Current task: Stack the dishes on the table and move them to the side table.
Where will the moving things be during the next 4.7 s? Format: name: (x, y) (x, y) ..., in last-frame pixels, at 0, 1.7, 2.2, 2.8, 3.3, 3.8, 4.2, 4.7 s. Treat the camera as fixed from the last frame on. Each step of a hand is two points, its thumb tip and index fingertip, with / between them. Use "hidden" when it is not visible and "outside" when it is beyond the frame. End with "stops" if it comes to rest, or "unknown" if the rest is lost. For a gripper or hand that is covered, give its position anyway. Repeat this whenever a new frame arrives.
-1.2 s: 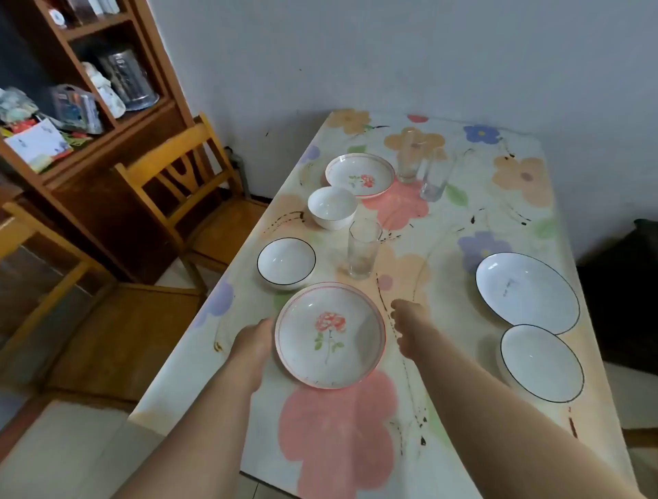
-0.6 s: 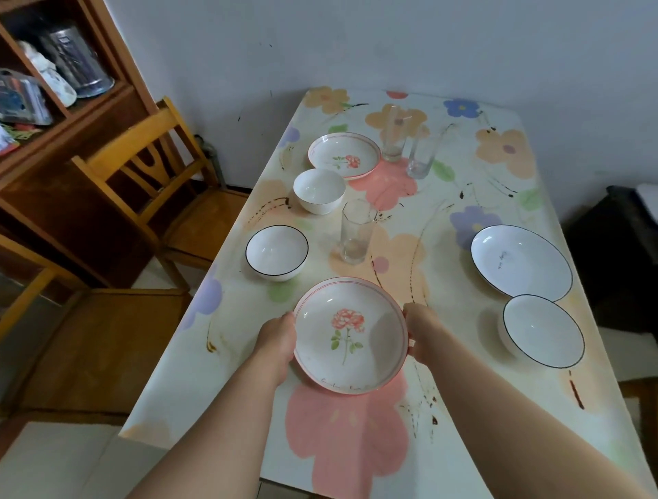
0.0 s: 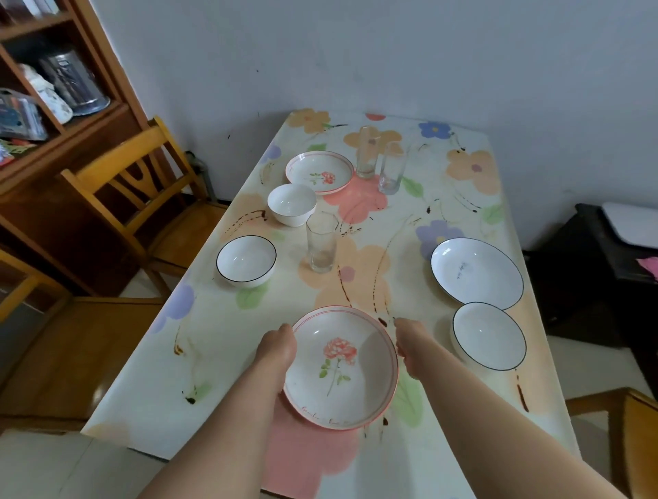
pink-rimmed rose plate: (340, 367) hidden hidden hidden (345, 385) (345, 385) (345, 385) hidden
red-rimmed rose plate: (319, 172) (317, 163) (318, 160) (320, 123) (356, 185) (351, 305) (345, 348) (340, 366)
right hand: (397, 327)/(394, 331) (348, 186)/(347, 180) (345, 181)/(350, 182) (362, 153)/(362, 151) (415, 216)/(409, 209) (418, 318)/(416, 318) (406, 359)/(410, 357) (391, 377)/(404, 361)

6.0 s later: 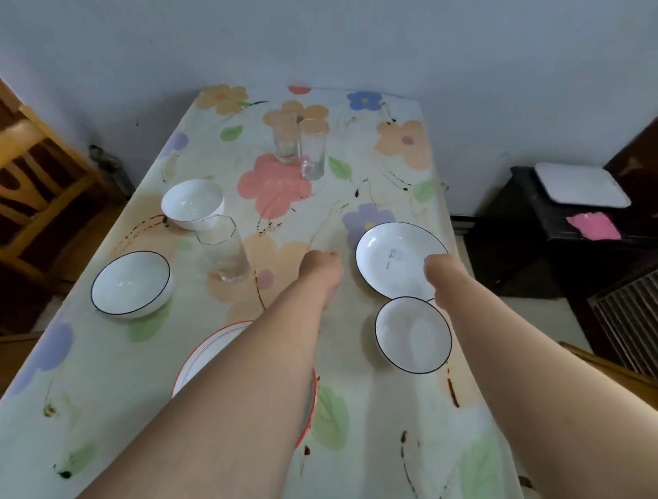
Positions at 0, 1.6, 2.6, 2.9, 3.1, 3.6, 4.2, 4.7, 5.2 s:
black-rimmed white plate: (401, 261) (300, 280) (267, 367) (268, 367) (266, 369) (280, 379) stops
left hand: (332, 256)/(340, 264) (228, 304)/(239, 296) unknown
right hand: (430, 267)/(427, 264) (338, 277)/(340, 285) (302, 351)/(296, 357) (299, 347)/(293, 350) (293, 345)/(286, 345) (298, 280)/(290, 285) (256, 188)/(253, 192) (234, 194)/(233, 196) (225, 190)/(216, 193)

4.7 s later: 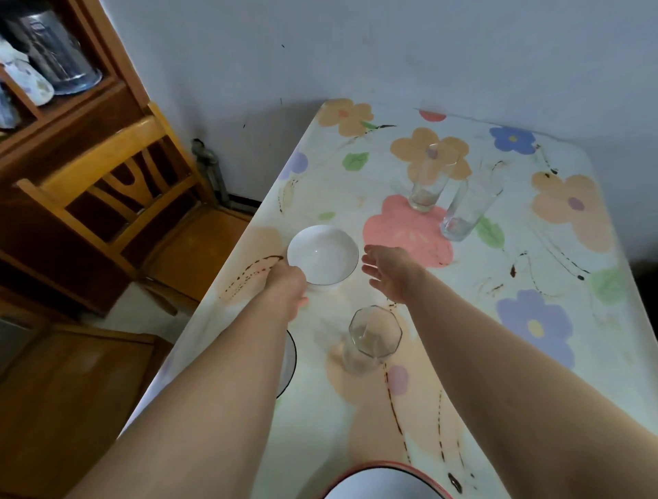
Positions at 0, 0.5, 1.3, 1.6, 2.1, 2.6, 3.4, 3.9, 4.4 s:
plain white bowl: (323, 256) (321, 251) (239, 338) (248, 361) (240, 367) (247, 361) (283, 438) outside outside
black-rimmed white bowl: (285, 362) (285, 362) (285, 362) (285, 362) (285, 362) (256, 402) (292, 489) outside outside
left hand: (296, 275)/(296, 265) (291, 261)/(299, 250) (193, 358)/(205, 333) (200, 370)/(208, 360) (203, 378)/(206, 380) (199, 355)/(212, 360) (186, 407)/(227, 399) outside outside
right hand: (367, 258)/(361, 257) (361, 255)/(349, 257) (304, 345)/(293, 349) (298, 367)/(286, 363) (298, 369)/(289, 374) (288, 349)/(292, 344) (332, 399)/(325, 385) outside outside

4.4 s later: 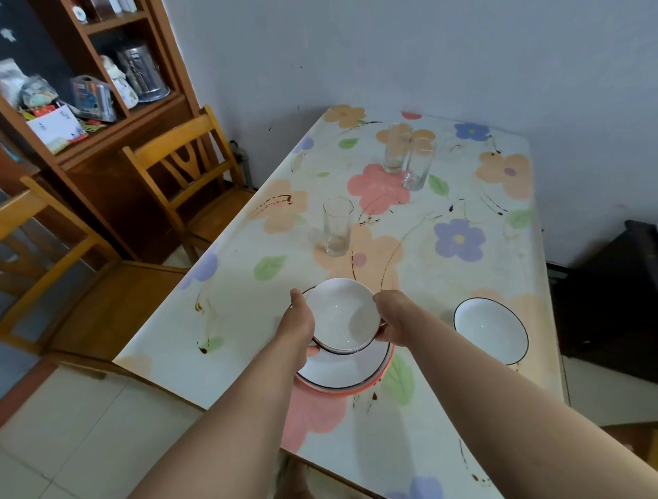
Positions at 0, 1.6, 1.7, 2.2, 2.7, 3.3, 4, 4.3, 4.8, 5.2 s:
plain white bowl: (342, 313) (353, 330) (353, 330) (353, 330) (353, 330) (353, 330) (353, 330) (353, 330) (344, 344) (338, 343)
black-rimmed white bowl: (490, 330) (480, 332) (480, 332) (419, 282) (350, 292) (345, 310) stops
left hand: (292, 290)/(309, 305) (454, 295)/(464, 316) (450, 294)/(464, 317) (379, 250)/(399, 266) (294, 266)/(325, 284) (291, 284)/(310, 300) (282, 299)/(292, 316) (287, 301)/(297, 318) (305, 297)/(313, 320) (316, 292)/(318, 324)
right hand: (375, 305)/(364, 304) (524, 339)/(513, 337) (521, 343)/(508, 333) (468, 301)/(455, 283) (396, 301)/(376, 286) (389, 319)/(381, 314) (401, 311)/(401, 310) (401, 309)/(399, 315) (375, 303)/(369, 310) (368, 302)/(361, 306)

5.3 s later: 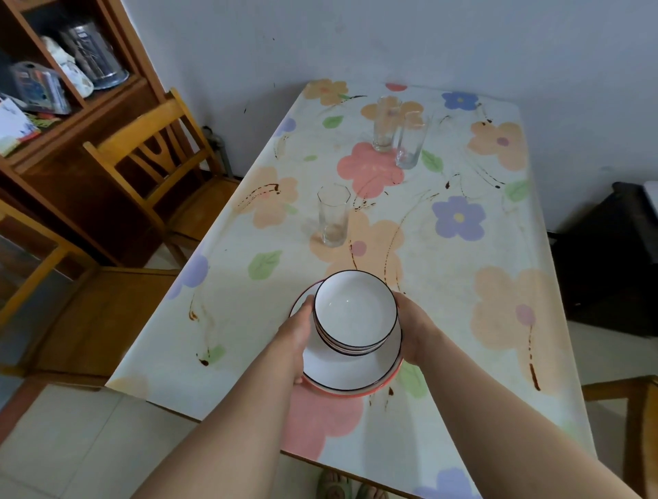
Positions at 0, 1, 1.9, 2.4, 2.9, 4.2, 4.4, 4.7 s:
red-rimmed rose plate: (347, 394) (593, 374) outside outside outside outside outside outside
black-rimmed white plate: (345, 360) (607, 343) outside outside outside outside outside outside
plain white bowl: (354, 349) (631, 326) outside outside outside outside outside outside
black-rimmed white bowl: (352, 354) (604, 331) outside outside outside outside outside outside
black-rimmed white bowl: (356, 309) (586, 277) outside outside outside outside outside outside
left hand: (318, 292)/(318, 321) (554, 253)/(521, 279) outside outside outside outside outside outside
right hand: (375, 296)/(367, 299) (619, 266)/(589, 271) outside outside outside outside outside outside

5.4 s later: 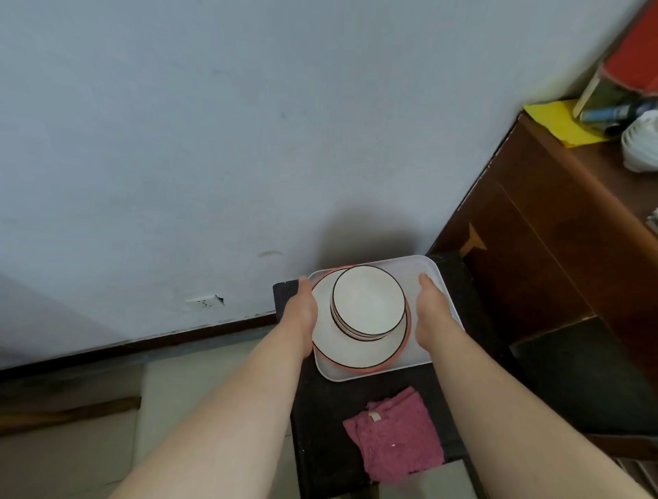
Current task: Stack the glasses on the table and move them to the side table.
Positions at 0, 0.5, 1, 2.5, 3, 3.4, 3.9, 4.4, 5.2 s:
left hand: (303, 276)/(319, 296) (100, 233)/(155, 265) unknown
right hand: (419, 276)/(408, 284) (253, 177)/(264, 192) unknown

